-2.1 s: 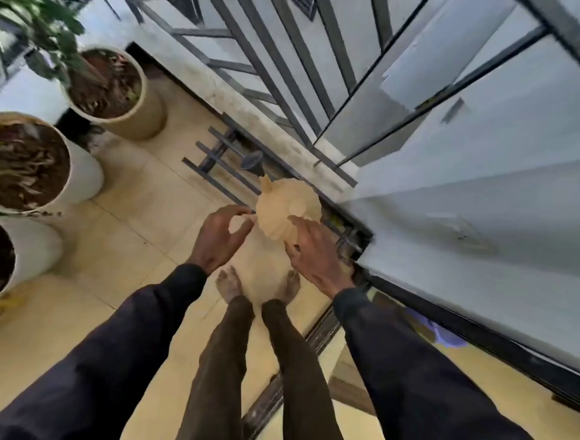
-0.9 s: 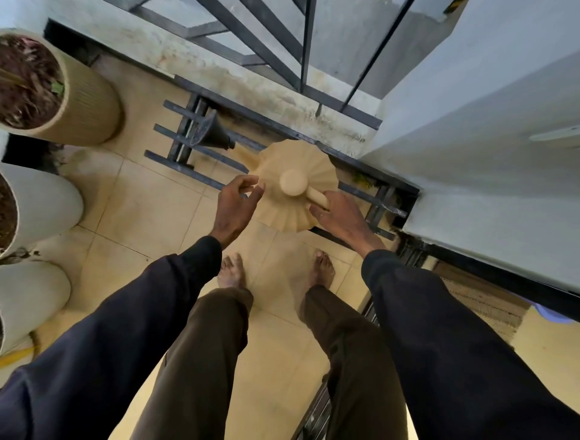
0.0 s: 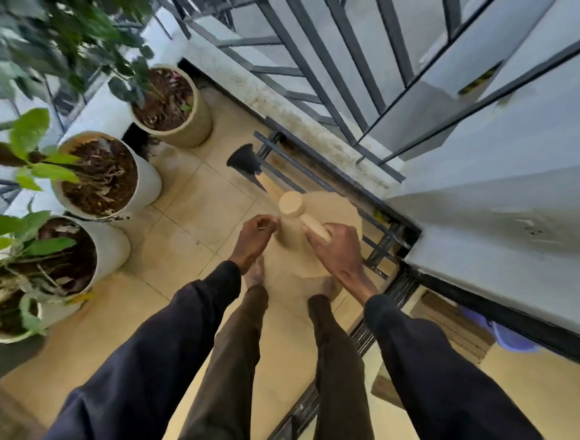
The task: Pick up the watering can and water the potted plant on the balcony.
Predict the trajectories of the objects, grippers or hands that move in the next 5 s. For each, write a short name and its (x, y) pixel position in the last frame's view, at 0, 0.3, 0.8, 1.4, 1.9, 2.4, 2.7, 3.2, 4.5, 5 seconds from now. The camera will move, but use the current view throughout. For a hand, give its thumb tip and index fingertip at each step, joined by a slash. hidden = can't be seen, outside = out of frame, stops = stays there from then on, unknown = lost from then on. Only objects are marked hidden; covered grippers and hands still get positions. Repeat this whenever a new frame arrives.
beige watering can with black nozzle: (314, 229) (274, 210) (222, 183) (233, 155) (232, 144) (233, 153) (230, 155) (246, 143) (235, 106) (229, 99)
left hand: (275, 219)/(278, 219) (221, 203)/(230, 204) (159, 177)/(179, 179) (173, 146)/(195, 157) (180, 140)/(195, 142) (185, 150)/(200, 157) (193, 158)/(207, 163) (209, 141)/(222, 144) (197, 109)/(223, 114) (194, 104)/(219, 111)
right hand: (304, 228)/(312, 234) (250, 208)/(264, 210) (161, 168)/(201, 177) (200, 126)/(211, 138) (202, 112)/(217, 126) (203, 125)/(214, 133) (193, 125)/(206, 131) (221, 119)/(233, 129) (192, 65)/(207, 69) (185, 50)/(203, 47)

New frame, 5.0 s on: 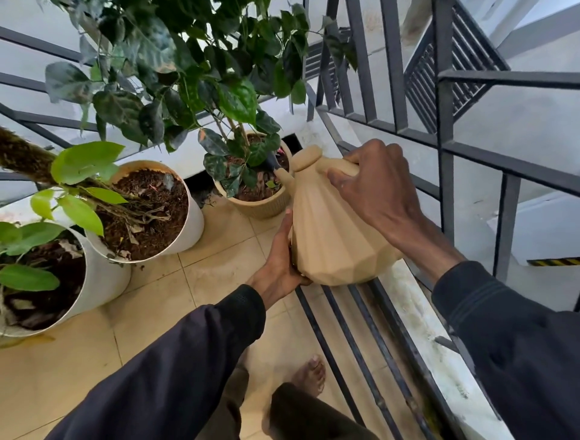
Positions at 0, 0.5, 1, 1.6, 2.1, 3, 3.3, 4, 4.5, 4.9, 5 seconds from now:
beige watering can with black nozzle: (335, 225) (329, 219) (327, 217) (326, 218) (317, 228) (304, 253) (297, 257) (199, 312) (100, 342) (81, 334) (81, 332)
left hand: (290, 212)/(313, 230) (284, 213)/(311, 235) (283, 209)/(308, 232) (282, 207)/(309, 229) (276, 207)/(297, 230) (264, 221)/(265, 236) (257, 225)/(259, 239) (162, 278)/(178, 281) (73, 316)/(114, 318) (55, 315)/(109, 312) (54, 313)/(108, 311)
right hand: (323, 166)/(345, 169) (312, 157)/(328, 148) (306, 155)/(327, 144) (309, 155)/(334, 146) (311, 180)/(339, 200) (314, 241)/(333, 269) (303, 242)/(323, 270) (181, 309)/(207, 337) (17, 341)/(62, 329) (18, 304)/(32, 318) (23, 296)/(41, 315)

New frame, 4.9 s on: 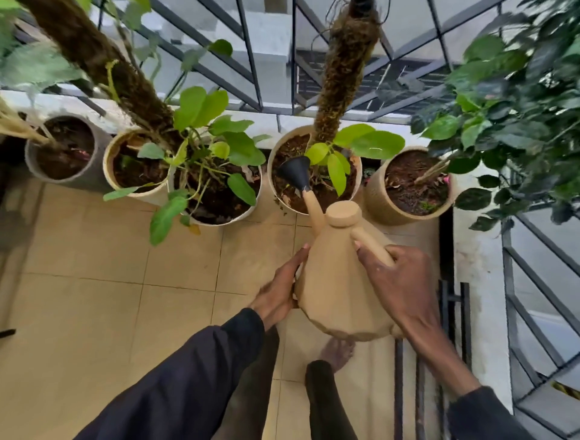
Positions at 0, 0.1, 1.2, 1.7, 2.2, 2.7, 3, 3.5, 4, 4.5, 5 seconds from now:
beige watering can with black nozzle: (345, 276) (345, 274) (357, 268) (359, 266) (357, 264) (354, 266) (348, 266) (335, 262) (332, 269) (308, 277) (256, 276)
left hand: (312, 246)/(315, 256) (312, 245)/(317, 255) (318, 242)/(324, 259) (320, 238)/(325, 257) (315, 234)/(321, 254) (307, 231)/(317, 253) (302, 228)/(311, 247) (294, 223)/(304, 238) (288, 234)/(298, 244) (263, 259)/(272, 260) (224, 263)/(239, 267)
right hand: (356, 245)/(363, 261) (357, 241)/(363, 260) (364, 220)/(374, 245) (369, 219)/(383, 248) (371, 225)/(379, 243) (370, 238)/(380, 253) (366, 246)/(378, 251) (359, 255)/(370, 253) (361, 265)/(365, 272) (310, 269)/(323, 280) (243, 246)/(259, 265)

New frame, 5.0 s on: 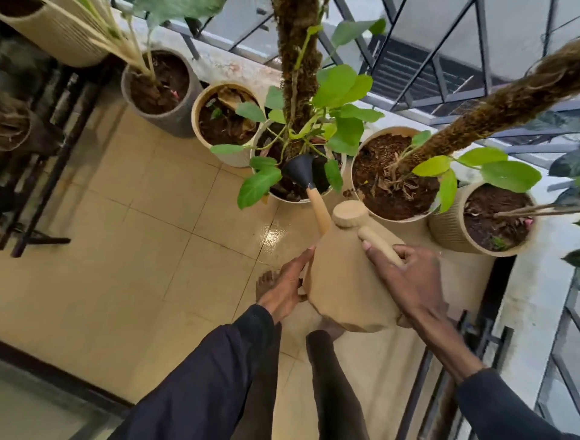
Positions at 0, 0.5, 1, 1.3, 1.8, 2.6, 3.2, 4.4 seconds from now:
beige watering can with black nozzle: (353, 271) (342, 266) (341, 264) (346, 265) (353, 266) (353, 270) (334, 262) (253, 216)
left hand: (316, 247)/(320, 253) (306, 241)/(310, 259) (304, 239)/(308, 258) (311, 239)/(313, 254) (314, 241)/(317, 253) (309, 240)/(312, 248) (289, 230)/(293, 236) (221, 185)/(235, 192)
right hand: (365, 243)/(372, 265) (352, 230)/(367, 262) (352, 225)/(357, 248) (360, 224)/(367, 251) (370, 229)/(382, 260) (372, 257)/(377, 274) (354, 256)/(369, 277) (259, 201)/(271, 234)

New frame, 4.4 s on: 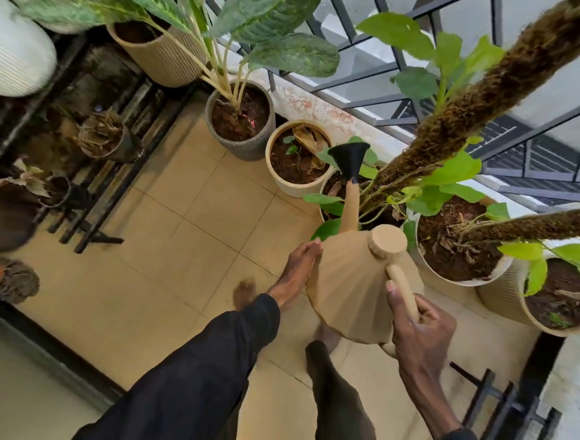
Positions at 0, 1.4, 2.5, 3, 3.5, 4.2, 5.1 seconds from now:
beige watering can with black nozzle: (361, 284) (287, 197) (289, 197) (288, 200) (288, 208) (282, 201) (268, 194)
left hand: (321, 240)/(326, 245) (267, 180)/(278, 195) (268, 183)/(275, 195) (266, 185)/(274, 198) (262, 184)/(267, 197) (264, 177)/(271, 192) (255, 165)/(261, 179)
right hand: (392, 286)/(391, 314) (291, 163)/(297, 193) (291, 162)/(295, 177) (289, 165)/(294, 187) (289, 186)/(296, 202) (294, 195)/(291, 214) (285, 181)/(285, 214)

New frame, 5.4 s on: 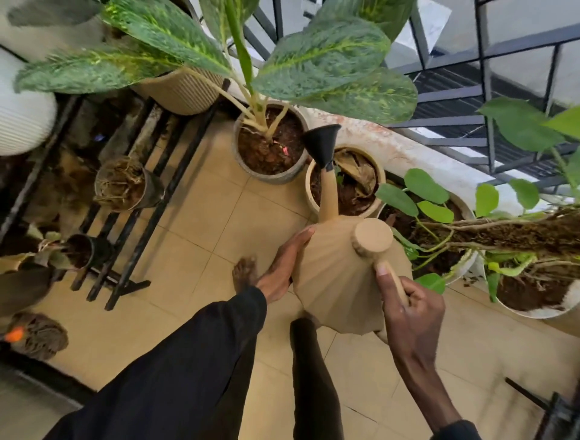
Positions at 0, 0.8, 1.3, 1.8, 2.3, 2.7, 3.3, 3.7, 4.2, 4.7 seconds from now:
beige watering can with black nozzle: (347, 272) (296, 236) (289, 224) (284, 221) (287, 222) (285, 223) (281, 225) (261, 223) (181, 215) (65, 134)
left hand: (314, 229)/(318, 229) (260, 214)/(276, 230) (254, 205)/(274, 224) (250, 201)/(272, 222) (250, 203)/(271, 224) (251, 202)/(271, 220) (240, 192)/(245, 194) (206, 168)/(217, 162) (69, 102)/(146, 104) outside/(47, 49)
right hand: (383, 269)/(387, 309) (296, 181)/(311, 209) (286, 164)/(301, 199) (282, 158)/(298, 187) (289, 162)/(304, 187) (288, 164)/(300, 191) (308, 182)/(320, 197) (322, 189)/(329, 204) (308, 152)/(331, 204) unknown

